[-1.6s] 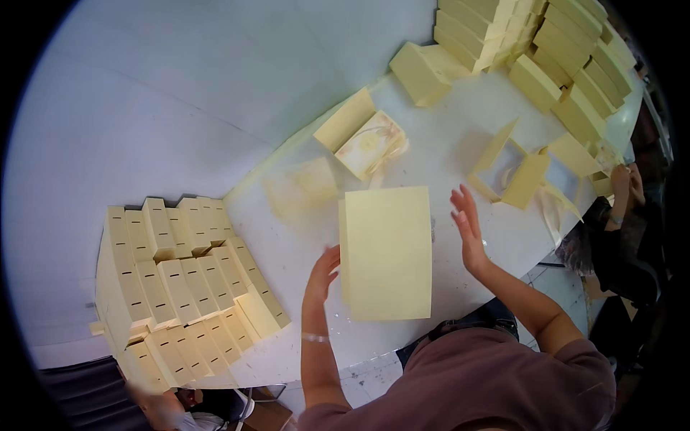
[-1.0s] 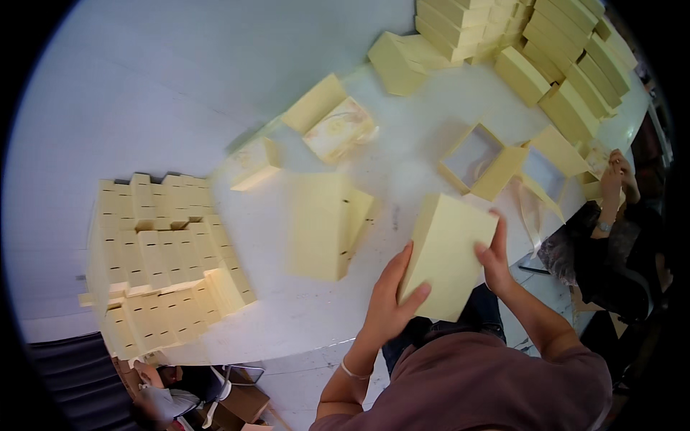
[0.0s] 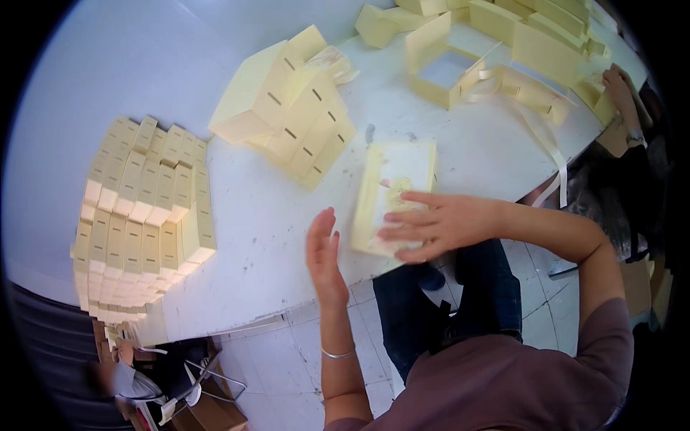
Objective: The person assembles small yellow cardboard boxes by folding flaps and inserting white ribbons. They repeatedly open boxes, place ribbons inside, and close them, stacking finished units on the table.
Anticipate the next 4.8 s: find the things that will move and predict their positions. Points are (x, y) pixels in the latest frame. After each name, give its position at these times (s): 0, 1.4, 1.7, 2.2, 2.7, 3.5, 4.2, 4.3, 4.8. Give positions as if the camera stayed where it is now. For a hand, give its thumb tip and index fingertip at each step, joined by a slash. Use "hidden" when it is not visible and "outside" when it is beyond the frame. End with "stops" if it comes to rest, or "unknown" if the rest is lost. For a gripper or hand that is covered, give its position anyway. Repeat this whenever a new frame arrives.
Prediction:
yellow cardboard gift box: (395, 198) (434, 200) (402, 202) (387, 206) (387, 207) (387, 207) (385, 205) (386, 208) (407, 248)
white satin ribbon: hidden hidden (406, 186) (406, 186) (348, 163) (379, 185) (374, 207) (375, 207) (398, 259)
left hand: (329, 236)/(320, 212) (420, 251)/(402, 227) (351, 232)/(351, 224) (318, 219)/(339, 230) (327, 213)/(294, 202) (365, 193)/(354, 164) (398, 262)/(392, 243) (400, 269)/(397, 251) (406, 299)/(414, 289)
right hand: (427, 252)/(399, 250) (468, 132)/(452, 130) (477, 163)/(460, 153) (417, 185)/(421, 174) (374, 166)/(386, 176) (357, 171)/(373, 192) (397, 215)/(402, 214) (400, 222)/(405, 221) (430, 240)/(430, 230)

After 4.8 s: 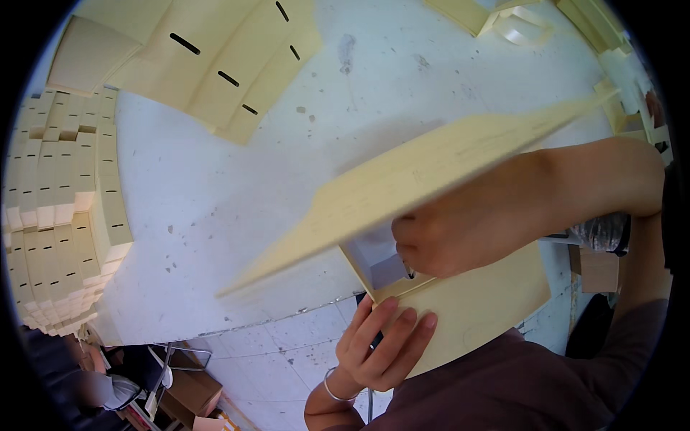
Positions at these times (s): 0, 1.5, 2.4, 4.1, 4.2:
yellow cardboard gift box: (415, 242) (434, 175) (434, 175) (443, 168) (439, 162)
white satin ribbon: (409, 269) (481, 153) (560, 187) (410, 145) (405, 138)
left hand: (412, 320)/(430, 315) (332, 352)/(330, 359) (482, 167)/(476, 167) (426, 262)/(445, 245) (414, 247)/(431, 227)
right hand: (461, 243)/(463, 228) (530, 97)/(530, 90) outside (516, 209)/(518, 203) (510, 205)/(511, 200)

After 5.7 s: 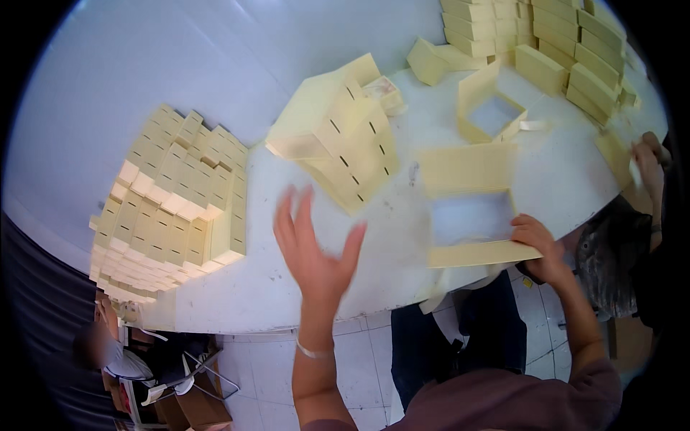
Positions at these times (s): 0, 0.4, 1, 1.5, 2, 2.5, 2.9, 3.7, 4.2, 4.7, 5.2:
yellow cardboard gift box: (472, 213) (548, 167) stops
yellow cardboard gift box: (309, 116) (306, 129) (407, 262) (420, 265) (411, 252) (417, 250) (416, 258) (431, 260) (431, 260) (424, 261) (447, 296)
white satin ribbon: hidden hidden hidden hidden (412, 254) (412, 254) (412, 254) (447, 258) (448, 232) (428, 226) (513, 203)
left hand: (355, 226)/(310, 196) (265, 161)/(261, 148) (371, 298)/(352, 274) (389, 280)/(370, 257) (367, 196)/(378, 195) (326, 225)/(350, 210) (355, 231)/(368, 231) (425, 244)/(427, 236) (447, 222)/(452, 216) (404, 327)/(400, 289) (411, 336)/(413, 326)
right hand: (519, 249)/(516, 240) (609, 209)/(617, 183) (449, 272)/(450, 237) (435, 241)/(439, 235) (471, 263)/(453, 258) (453, 296)/(444, 282) (474, 315)/(476, 317) (438, 246)/(451, 248) (465, 226)/(438, 207) (495, 112)/(484, 118) (440, 283)/(436, 283)

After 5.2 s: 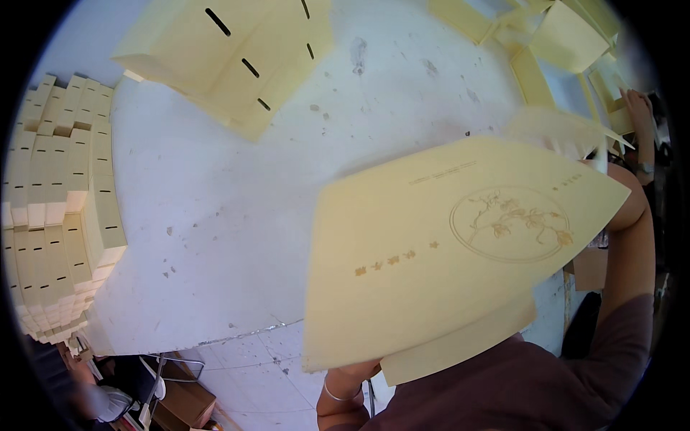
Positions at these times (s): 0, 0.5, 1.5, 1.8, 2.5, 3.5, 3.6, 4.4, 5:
yellow cardboard gift box: (442, 253) (441, 261) (434, 249) (435, 250) (438, 195) (438, 195) (438, 195) (416, 235) (421, 182)
white satin ribbon: (561, 129) (523, 98) (527, 120) (471, 285) (533, 208) (547, 153) (532, 179) (493, 193) (471, 200)
left hand: (400, 323)/(408, 318) (403, 324)/(411, 316) (406, 320)/(416, 308) (405, 318)/(407, 303) (372, 303)/(346, 301) (460, 223)/(460, 109) (458, 196)/(445, 94) (440, 317)/(457, 282) (468, 296)/(503, 276)
right hand: (454, 253)/(444, 252) (483, 278)/(470, 273) (432, 252)/(428, 243) (426, 247)/(424, 239) (420, 226)/(393, 220) (470, 163)/(476, 165) (480, 182)/(489, 176) (490, 211)/(490, 206) (481, 219)/(484, 216)

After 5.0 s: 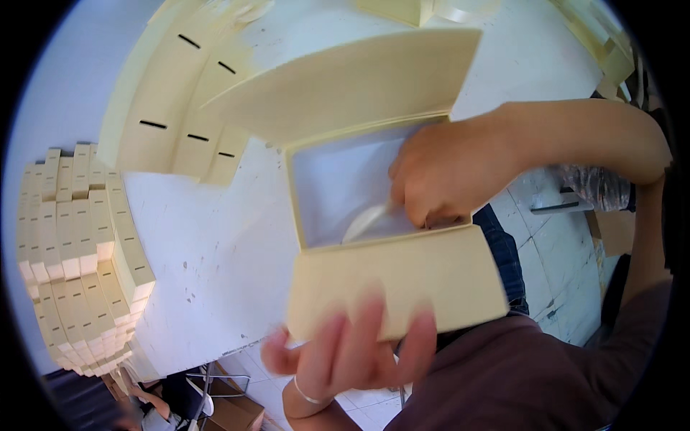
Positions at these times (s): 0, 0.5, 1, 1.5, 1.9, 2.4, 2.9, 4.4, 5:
yellow cardboard gift box: (377, 189) (381, 168) (379, 174) (416, 156) (598, 40) stops
white satin ribbon: (369, 219) (364, 229) (624, 142) stops
yellow cardboard gift box: (156, 86) (156, 86) (156, 86) (156, 86) (156, 86) (309, 220) (375, 235) (376, 220) (414, 233)
white satin ribbon: hidden hidden hidden hidden hidden hidden hidden (384, 212) (423, 225)
left hand: (398, 307)/(425, 287) (437, 229)/(421, 216) (386, 329)/(367, 328) (446, 228)/(432, 213) (183, 119)/(114, 118) (234, 308)/(293, 244) (396, 283)/(339, 258) (319, 294)/(317, 264) (364, 299)/(333, 264)
right hand: (441, 215)/(445, 211) (439, 202)/(428, 207) (435, 139)/(396, 146) (487, 187)/(483, 170) (576, 80)/(572, 53) (408, 287)/(394, 115) (410, 202)/(373, 173) (367, 40)/(362, 100) (427, 217)/(421, 191)

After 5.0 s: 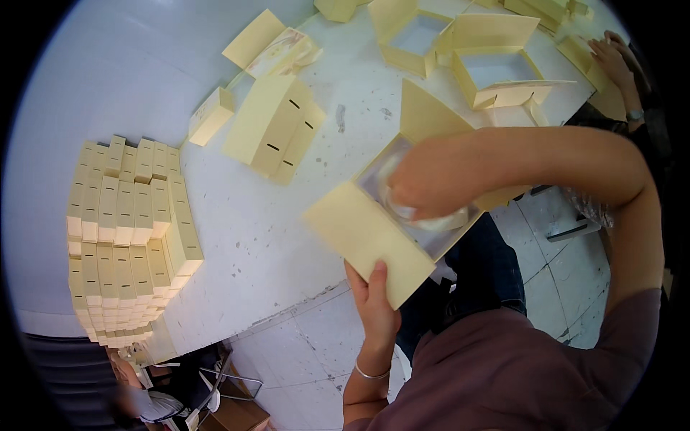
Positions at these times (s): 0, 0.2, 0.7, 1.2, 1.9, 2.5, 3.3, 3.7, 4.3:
yellow cardboard gift box: (410, 210) (418, 202) (380, 192) (380, 192) (380, 192) (379, 218) (393, 202) (386, 185) (381, 186)
white satin ribbon: (423, 215) (418, 200) (345, 115) (359, 99) (324, 169) (456, 176) (427, 219) (389, 197) (404, 160)
left hand: (377, 261)/(359, 238) (390, 256)/(363, 231) (308, 234)/(239, 235) (227, 161)/(250, 175) (317, 186)/(293, 148) (343, 267)/(342, 254) (364, 233)/(352, 227) (296, 302)/(291, 305) (309, 313)/(304, 313)
right hand: (422, 205)/(420, 190) (454, 206)/(450, 195) (305, 116)/(318, 125) (423, 60)/(417, 45) (326, 174)/(319, 174) (399, 204)/(400, 199) (366, 218)/(366, 218) (388, 170)/(376, 167) (451, 195)/(441, 189)

